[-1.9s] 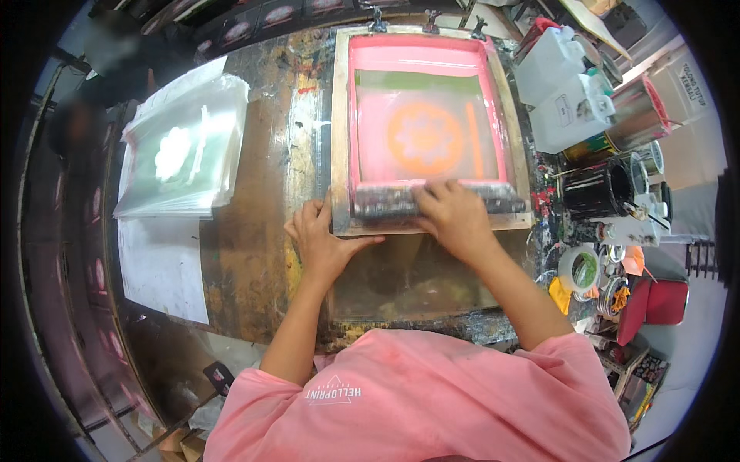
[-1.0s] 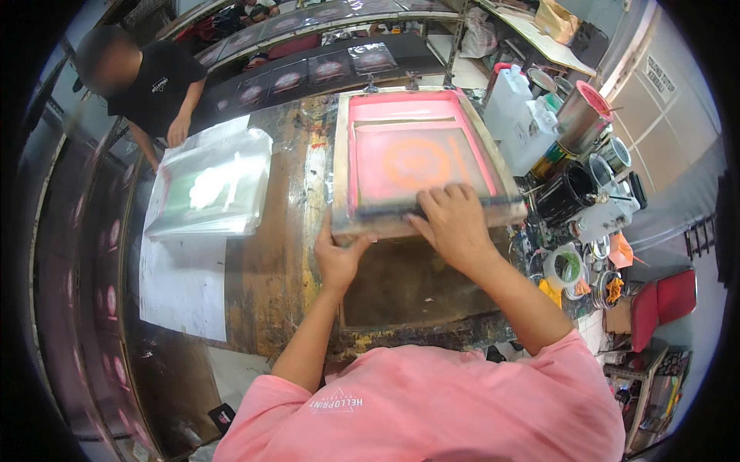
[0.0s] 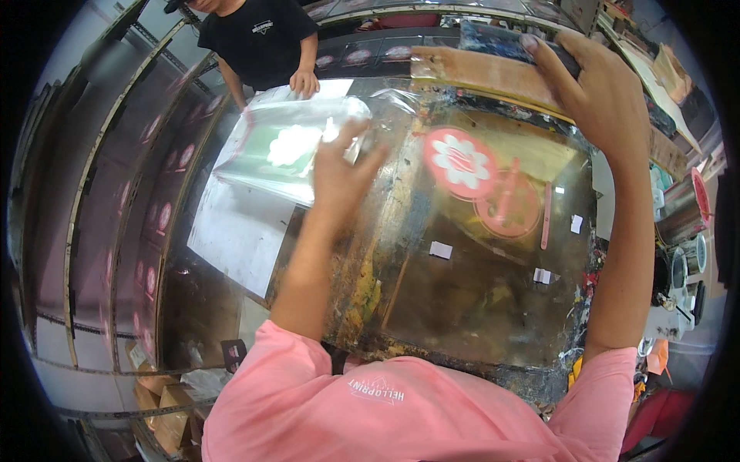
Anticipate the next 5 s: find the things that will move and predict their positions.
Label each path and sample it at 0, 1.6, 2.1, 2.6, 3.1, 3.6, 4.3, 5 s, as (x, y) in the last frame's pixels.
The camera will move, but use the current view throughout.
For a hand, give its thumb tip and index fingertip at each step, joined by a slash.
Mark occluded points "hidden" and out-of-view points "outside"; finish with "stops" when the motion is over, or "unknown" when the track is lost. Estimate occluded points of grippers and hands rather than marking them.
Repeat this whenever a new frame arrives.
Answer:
wooden screen printing frame with pink ink: (538, 92) (546, 108) (538, 106) (520, 117) (529, 127) (538, 137) (541, 129) (546, 116)
dark squeegee: (538, 49) (547, 66) hidden hidden hidden hidden hidden hidden
clear plastic sheet with flower print: (451, 156) (192, 125) hidden hidden hidden hidden hidden hidden
clear plastic sheet with flower print: (291, 147) (409, 175) (490, 188) (501, 200) (501, 202) (507, 214) (501, 201) (502, 201)
left hand: (385, 148)/(368, 125) (472, 236)/(458, 208) (537, 293)/(532, 229) (542, 308)/(540, 245) (540, 309)/(542, 248) (436, 149)/(409, 114) (521, 311)/(524, 260) (520, 313)/(526, 260)
right hand: (533, 40)/(562, 51) (530, 62)/(563, 69) (526, 39)/(564, 60) (522, 24)/(569, 56) (523, 28)/(565, 39) (524, 84)/(567, 79) (521, 48)/(558, 47) (524, 50)/(558, 47)

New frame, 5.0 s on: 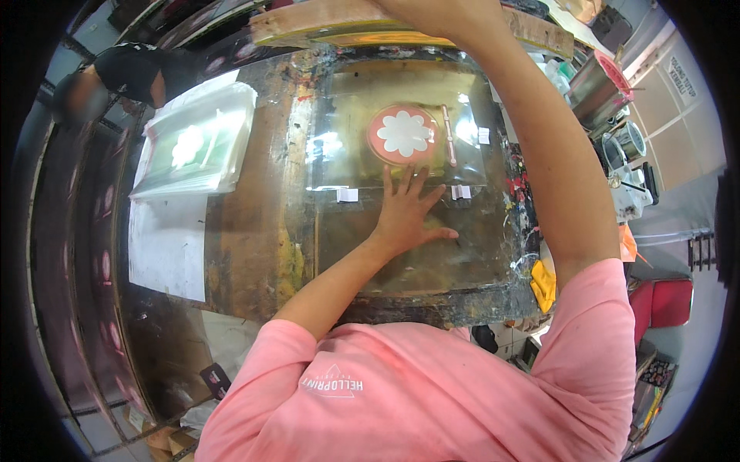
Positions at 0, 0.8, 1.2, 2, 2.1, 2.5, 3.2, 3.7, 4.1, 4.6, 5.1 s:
wooden screen printing frame with pink ink: (399, 28) (403, 125) (401, 130) (396, 107) (392, 86) (383, 19) (382, 18) (380, 23) (389, 27) (358, 36) (314, 36)
dark squeegee: hidden (411, 85) (410, 92) (409, 140) (414, 82) (402, 43) outside outside hidden hidden hidden
clear plastic sheet with flower print: (397, 133) hidden hidden hidden (381, 144) (390, 129) (216, 129) (138, 101) (138, 101) (138, 101) hidden
clear plastic sheet with flower print: (191, 147) (191, 147) (191, 147) (191, 147) (191, 147) (191, 147) (187, 150) (185, 153) (275, 141) (399, 128) (399, 133)
left hand: (453, 237)/(441, 183) (365, 224)/(325, 192) (364, 227)/(325, 194) (351, 165)/(316, 137) (340, 141)/(292, 109) (368, 185)/(328, 154) (183, 133)/(160, 137) (212, 162)/(210, 163) (350, 170)/(331, 152) (472, 216)/(450, 156) (473, 222)/(453, 160)
right hand: outside (401, 88)/(394, 80) (389, 100)/(399, 88) (392, 146)/(409, 126) (379, 90)/(406, 73) outside outside outside outside outside outside

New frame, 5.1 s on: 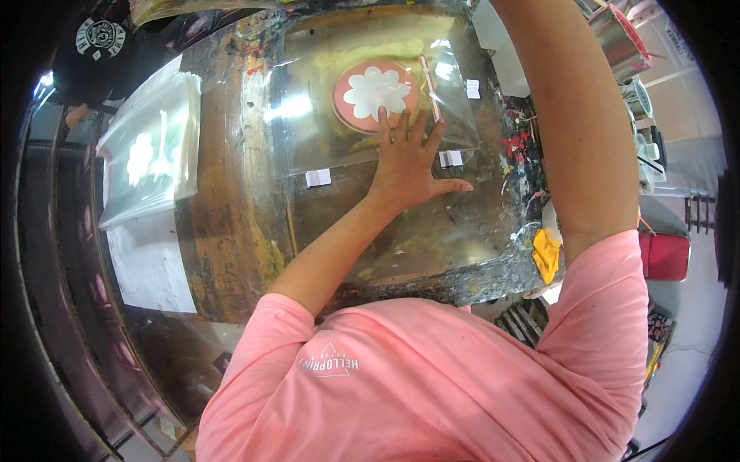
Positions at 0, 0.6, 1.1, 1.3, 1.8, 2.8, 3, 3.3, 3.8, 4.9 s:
wooden screen printing frame with pink ink: (231, 6) outside outside outside (369, 62) (372, 85) (366, 83) (366, 31) outside outside
dark squeegee: hidden hidden hidden hidden (392, 92) (372, 62) (401, 149) (378, 3) hidden hidden
clear plastic sheet with flower print: (370, 95) (369, 95) (369, 96) (369, 97) hidden hidden hidden (355, 108) (364, 85) (113, 100)
left hand: (466, 191)/(439, 120) (462, 184)/(435, 121) (440, 194)/(420, 137) (441, 196)/(420, 138) (303, 152)/(264, 119) (341, 202)/(290, 163) (334, 188)/(278, 151) (299, 131)/(228, 92) (318, 119)/(280, 93) (169, 181)/(164, 170)
right hand: outside outside outside outside (351, 106)/(369, 63) (359, 75)/(368, 61) (372, 159)/(384, 133) (326, 10)/outside unknown

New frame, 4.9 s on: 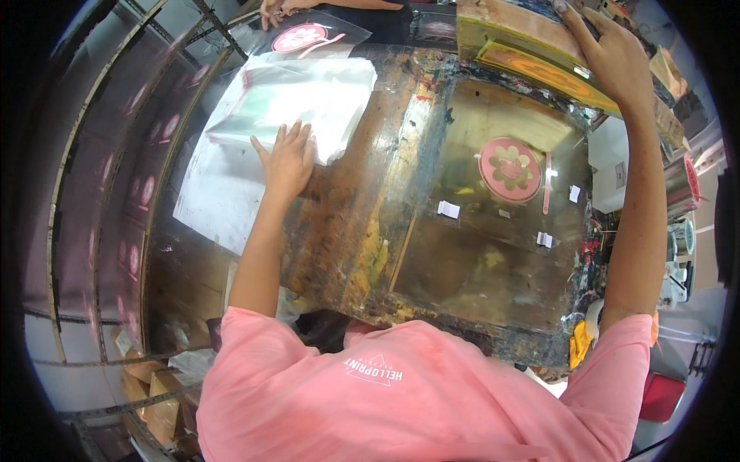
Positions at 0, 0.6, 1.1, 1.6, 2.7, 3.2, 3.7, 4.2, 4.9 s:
wooden screen printing frame with pink ink: (549, 64) (558, 93) (504, 60) hidden (508, 161) (512, 166) (519, 164) (554, 80) (553, 69)
dark squeegee: hidden hidden hidden hidden (521, 111) (513, 185) (519, 216) (537, 154) (549, 33)
clear plastic sheet with flower print: (289, 113) (432, 143) (507, 163) (510, 166) hidden hidden hidden (522, 163) (382, 83)
left hand: (310, 140)/(305, 128) (490, 216)/(478, 173) (543, 270)/(544, 207) (543, 271)/(547, 210) (450, 242)/(421, 200) (446, 242)/(421, 201) (453, 218)/(424, 182) (465, 213)/(437, 165) (309, 88)/(296, 68)
right hand: (562, 19)/(587, 34) (554, 21)/(582, 43) outside/(579, 25) unknown

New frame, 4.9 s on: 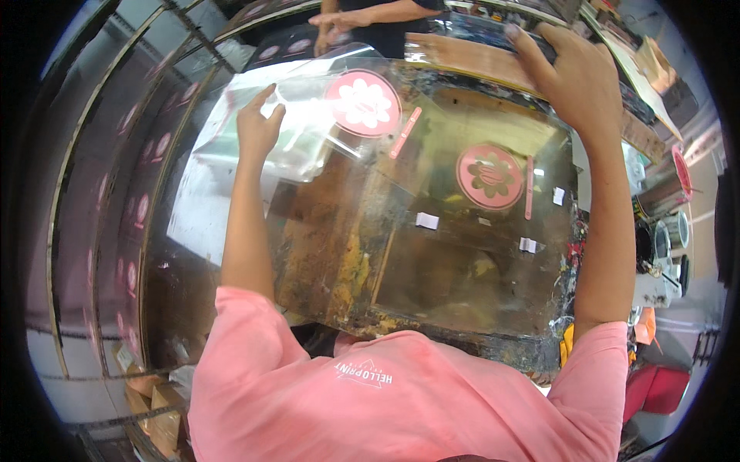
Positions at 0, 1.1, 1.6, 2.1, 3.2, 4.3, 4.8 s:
wooden screen printing frame with pink ink: (520, 72) (518, 93) (472, 77) hidden (510, 102) (537, 110) (497, 168)
dark squeegee: (515, 35) hidden hidden hidden hidden (493, 64) (491, 225)
clear plastic sheet with flower print: (353, 100) (309, 31) hidden hidden hidden hidden hidden
clear plastic sheet with flower print: (275, 133) (398, 156) (479, 171) (483, 173) (481, 176) (485, 173) hidden
left hand: (287, 108)/(274, 88) (464, 228)/(450, 184) (524, 271)/(522, 211) (527, 272)/(526, 214) (499, 283)/(501, 231) (505, 264)/(501, 208) (425, 239)/(400, 201)
right hand: (513, 36)/(544, 42) (509, 30)/(546, 55) (504, 11)/(545, 48) (501, 0)/(548, 28) (501, 50)/(538, 51) (499, 51)/(537, 56) (473, 230)/(485, 219)

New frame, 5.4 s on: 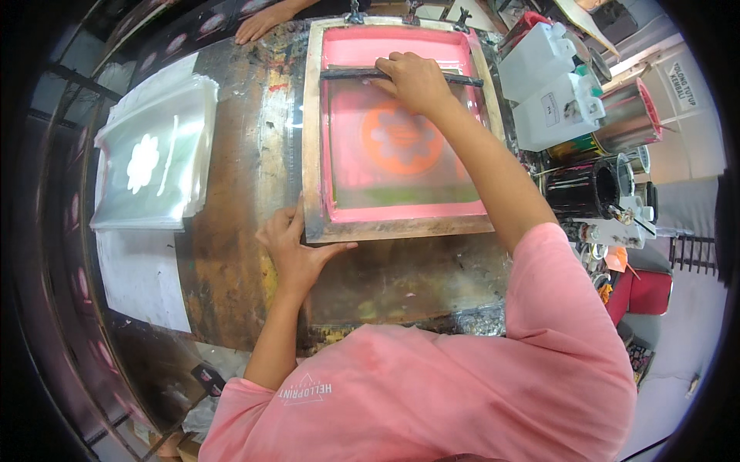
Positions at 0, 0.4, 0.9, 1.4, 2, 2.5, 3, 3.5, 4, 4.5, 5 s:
wooden screen printing frame with pink ink: (402, 129) (412, 132) (449, 24) (441, 1) (424, 1) outside (437, 30) (412, 25) (436, 28) (415, 126) (441, 66)
dark squeegee: (401, 76) (427, 200) hidden hidden outside outside hidden hidden hidden (435, 167) hidden
clear plastic sheet with flower print: hidden hidden (388, 131) (325, 98) (187, 109) (187, 109) hidden hidden hidden hidden hidden
clear plastic sheet with flower print: (148, 163) (148, 163) (148, 163) (148, 163) (148, 163) (138, 171) (364, 126) (395, 135) stops
left hand: (352, 249)/(308, 211) (350, 230)/(305, 184) (363, 220)/(305, 172) (237, 129)/(210, 109) (152, 178)/(127, 167) (177, 167)/(181, 166) (447, 228)/(425, 154) (473, 242)/(454, 168) (463, 204)/(436, 146) (353, 221)/(313, 177) (423, 182)/(413, 147)
right hand: (373, 82)/(383, 69) (392, 212)/(410, 190) outside outside outside outside outside outside outside (404, 182)/(408, 154) outside

